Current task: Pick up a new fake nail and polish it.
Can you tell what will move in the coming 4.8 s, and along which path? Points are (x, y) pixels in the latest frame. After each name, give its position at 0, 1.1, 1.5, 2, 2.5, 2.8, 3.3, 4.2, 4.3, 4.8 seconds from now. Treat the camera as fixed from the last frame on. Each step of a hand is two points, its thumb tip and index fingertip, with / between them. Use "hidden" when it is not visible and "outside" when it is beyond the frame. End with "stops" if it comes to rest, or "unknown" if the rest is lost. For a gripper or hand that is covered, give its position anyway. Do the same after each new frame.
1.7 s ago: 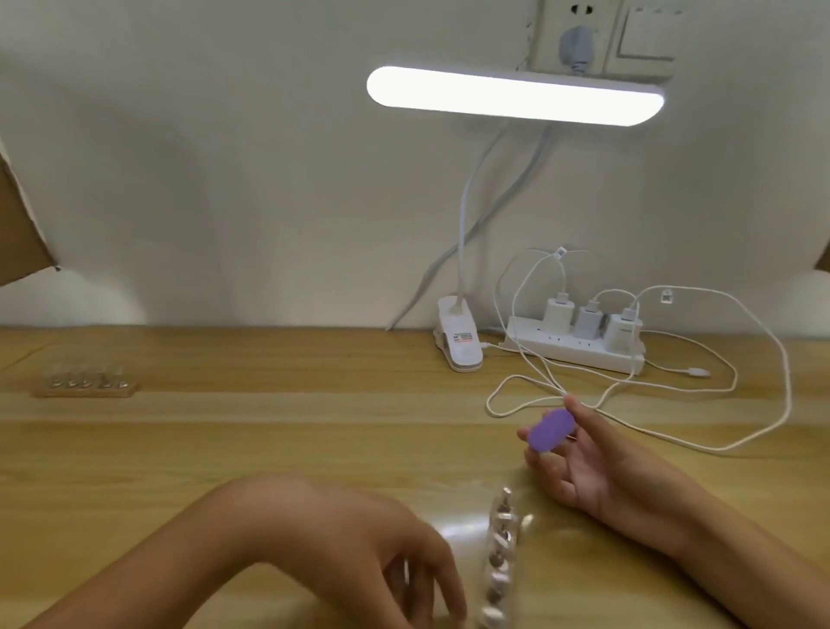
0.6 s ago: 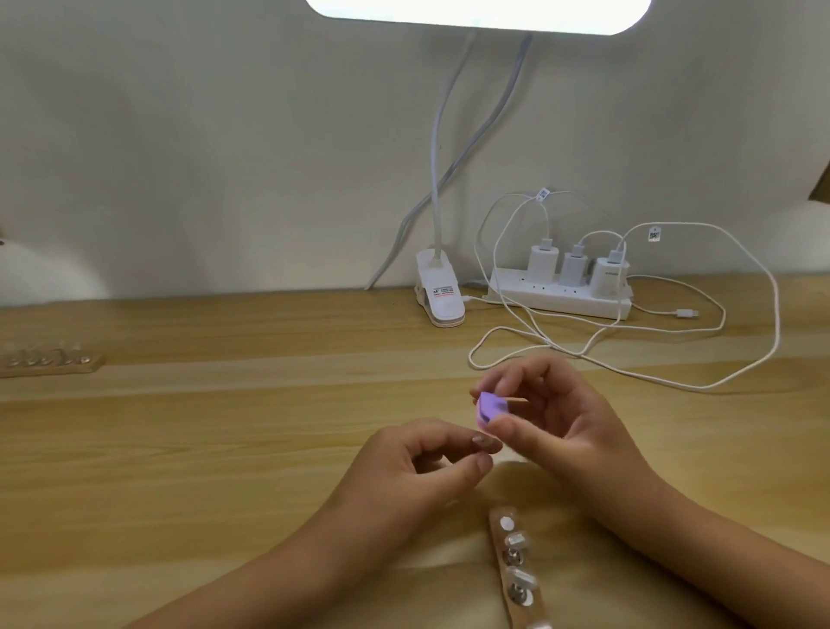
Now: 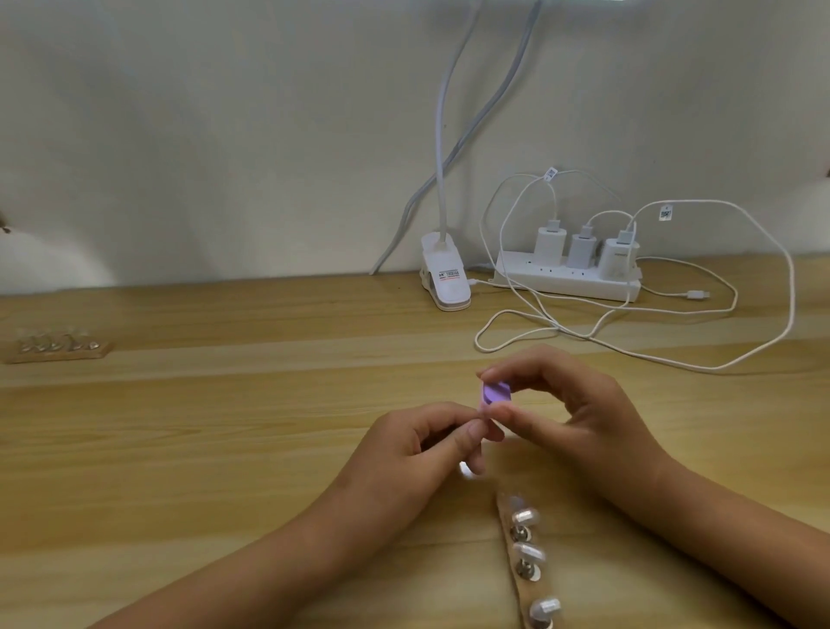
purple and pink nail buffer block: (495, 394) (492, 408) (496, 408) (502, 403) (496, 406) (499, 406) (498, 402) (499, 397) (500, 413) (524, 364)
clear fake nail on metal stand: (484, 415) (488, 422) (486, 422) (489, 420) (488, 420) (491, 419) (486, 417) (477, 408) (477, 410) (473, 401)
left hand: (487, 419)/(503, 445) (492, 428)/(511, 451) (490, 424)/(505, 457) (488, 425)/(507, 445) (489, 429)/(507, 446) (490, 428)/(508, 447) (485, 422)/(502, 446) (481, 413)/(498, 430) (481, 414)/(499, 435) (473, 410)/(498, 409)
right hand: (495, 416)/(489, 378) (499, 407)/(489, 394) (489, 416)/(488, 394) (507, 392)/(493, 390) (498, 394)/(486, 392) (498, 390)/(488, 395) (503, 394)/(491, 395) (497, 409)/(491, 377) (496, 414)/(490, 382) (542, 348)/(507, 344)

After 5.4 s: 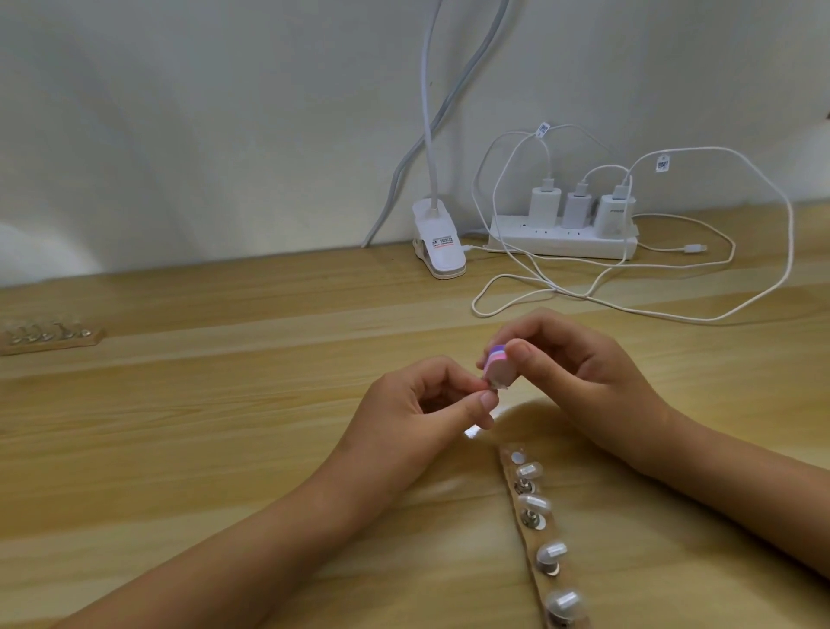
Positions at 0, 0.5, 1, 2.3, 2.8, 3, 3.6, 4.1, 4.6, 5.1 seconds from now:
purple and pink nail buffer block: (501, 364) (502, 361) (498, 365) (499, 360) (499, 360) (502, 364) (505, 352) (513, 335) (515, 313) (520, 322)
clear fake nail on metal stand: (495, 386) (493, 379) (490, 379) (483, 372) (479, 370) (480, 370) (530, 432) (530, 443) stops
clear fake nail on metal stand: (527, 477) (527, 477) (527, 477) (527, 477) (527, 477) (527, 477) (527, 477) (527, 477) (535, 469) (485, 379)
left hand: (495, 399)/(493, 400) (494, 395)/(483, 389) (493, 391)/(478, 391) (488, 386)/(476, 389) (485, 384)/(475, 386) (484, 381)/(474, 383) (527, 445)/(536, 433) (522, 478)/(526, 452) (546, 486)/(539, 461) (483, 392)/(501, 392)
right hand: (509, 348)/(490, 355) (506, 348)/(492, 351) (499, 350)/(493, 354) (496, 352)/(494, 352) (496, 351)/(494, 352) (496, 351)/(499, 355) (513, 334)/(501, 344) (522, 315)/(504, 323) (533, 303)/(504, 283) (526, 312)/(511, 303)

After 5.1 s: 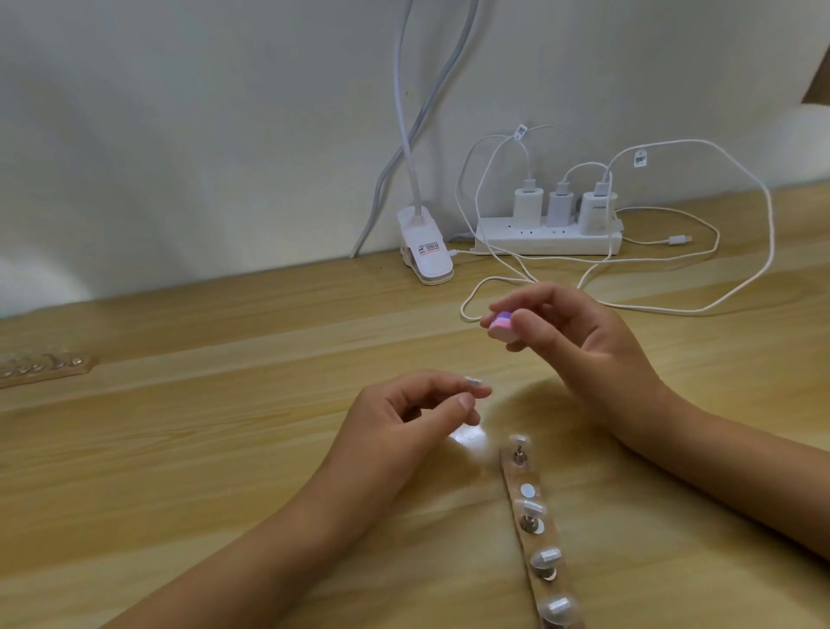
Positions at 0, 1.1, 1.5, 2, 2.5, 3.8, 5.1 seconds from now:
purple and pink nail buffer block: (503, 327) (480, 369) (480, 364) (481, 383) (485, 361) (476, 372) (479, 370)
left hand: (471, 398)/(488, 398) (480, 395)/(495, 411) (468, 391)/(486, 401) (478, 391)/(490, 404) (475, 387)/(456, 363) (471, 388)/(461, 395) (470, 384)/(456, 389)
right hand: (507, 316)/(494, 308) (474, 380)/(465, 356) (477, 367)/(468, 349) (477, 382)/(468, 359) (496, 351)/(479, 351) (487, 359)/(475, 367) (479, 359)/(477, 365)

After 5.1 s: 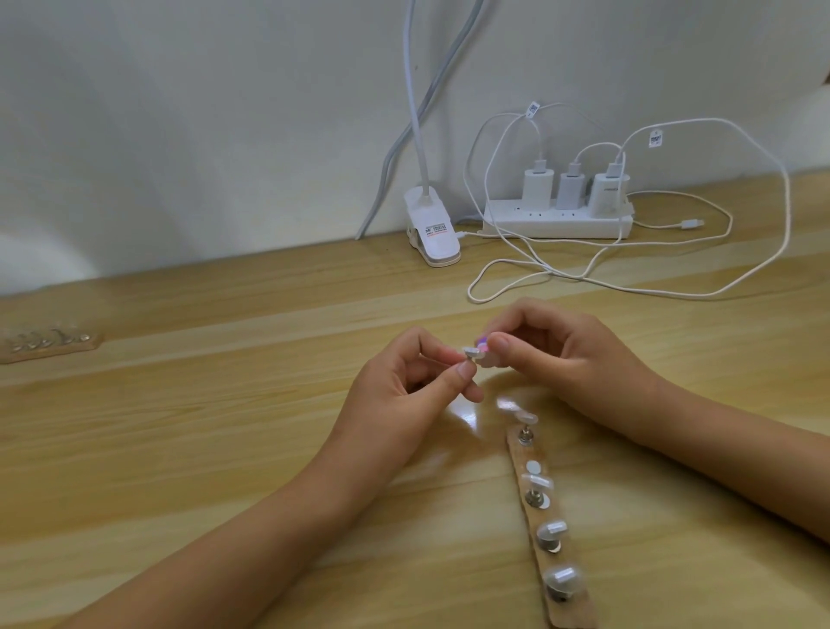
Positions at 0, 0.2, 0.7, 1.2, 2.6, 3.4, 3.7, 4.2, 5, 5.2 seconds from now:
purple and pink nail buffer block: (488, 349) (487, 344) (500, 327) (487, 344) (483, 349) (481, 348) (482, 348) (482, 350) (488, 345) (493, 343)
left hand: (479, 362)/(465, 367) (474, 360)/(462, 365) (473, 364)/(485, 361) (480, 361)/(480, 364) (479, 373)/(464, 377) (481, 375)/(467, 378) (482, 375)/(470, 377) (482, 376)/(471, 378) (478, 369)/(467, 372) (477, 367)/(467, 371)
right hand: (488, 337)/(486, 344) (485, 338)/(483, 337) (492, 340)/(491, 303) (485, 355)/(474, 326) (497, 346)/(481, 343) (493, 345)/(475, 338) (490, 344)/(476, 335) (491, 344)/(475, 339) (497, 339)/(483, 342) (503, 339)/(487, 339)

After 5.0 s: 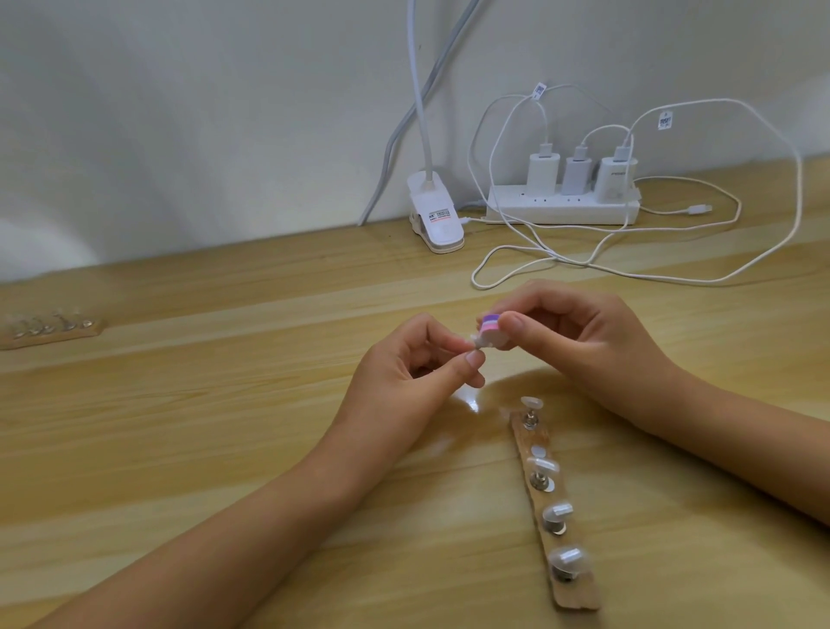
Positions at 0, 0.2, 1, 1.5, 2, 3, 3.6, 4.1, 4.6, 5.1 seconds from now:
clear fake nail on metal stand: (479, 342) (479, 342) (478, 343) (477, 340) (475, 338) (483, 346) (509, 385) (549, 428) (529, 429) (542, 436)
left hand: (483, 354)/(472, 357) (482, 352)/(472, 356) (483, 353)/(473, 357) (481, 349)/(470, 354) (482, 350)/(470, 355) (488, 359)/(478, 359) (526, 411)/(506, 396) (543, 432)/(546, 411) (525, 439)/(530, 427) (529, 449)/(529, 438)
right hand: (503, 324)/(488, 327) (508, 323)/(492, 323) (491, 339)/(493, 326) (495, 335)/(497, 326) (500, 322)/(494, 331) (494, 329)/(483, 324) (509, 304)/(493, 308) stops

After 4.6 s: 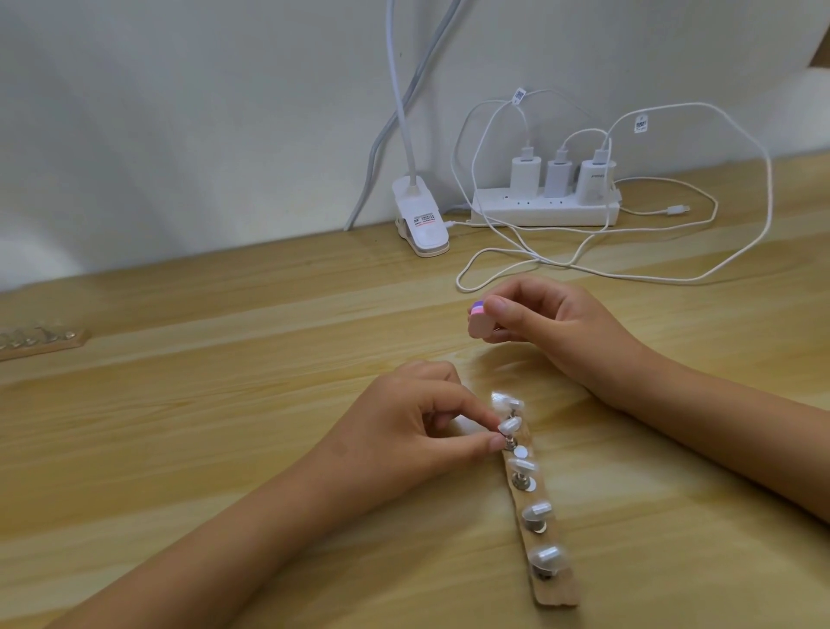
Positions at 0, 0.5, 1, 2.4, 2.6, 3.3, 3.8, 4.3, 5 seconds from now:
purple and pink nail buffer block: (481, 319) (480, 318) (493, 294) (466, 352) (469, 353) (465, 340) (471, 336) stops
clear fake nail on metal stand: (510, 431) (523, 437) (531, 439) stops
clear fake nail on metal stand: (521, 472) (521, 472) (533, 470) (456, 367) (457, 367) (464, 355) (469, 358) (469, 354) (465, 352)
left hand: (507, 440)/(511, 428) (511, 450)/(510, 439) (536, 477)/(536, 462) (470, 359)/(464, 374) (468, 359)/(463, 374) (467, 367)/(468, 377) stops
right hand: (488, 305)/(475, 313) (490, 307)/(473, 311) (504, 279)/(478, 293) (462, 353)/(444, 319) (464, 358)/(461, 328) (463, 335)/(466, 332) (473, 320)/(470, 333) (475, 329)/(471, 337) (473, 329)/(475, 334)

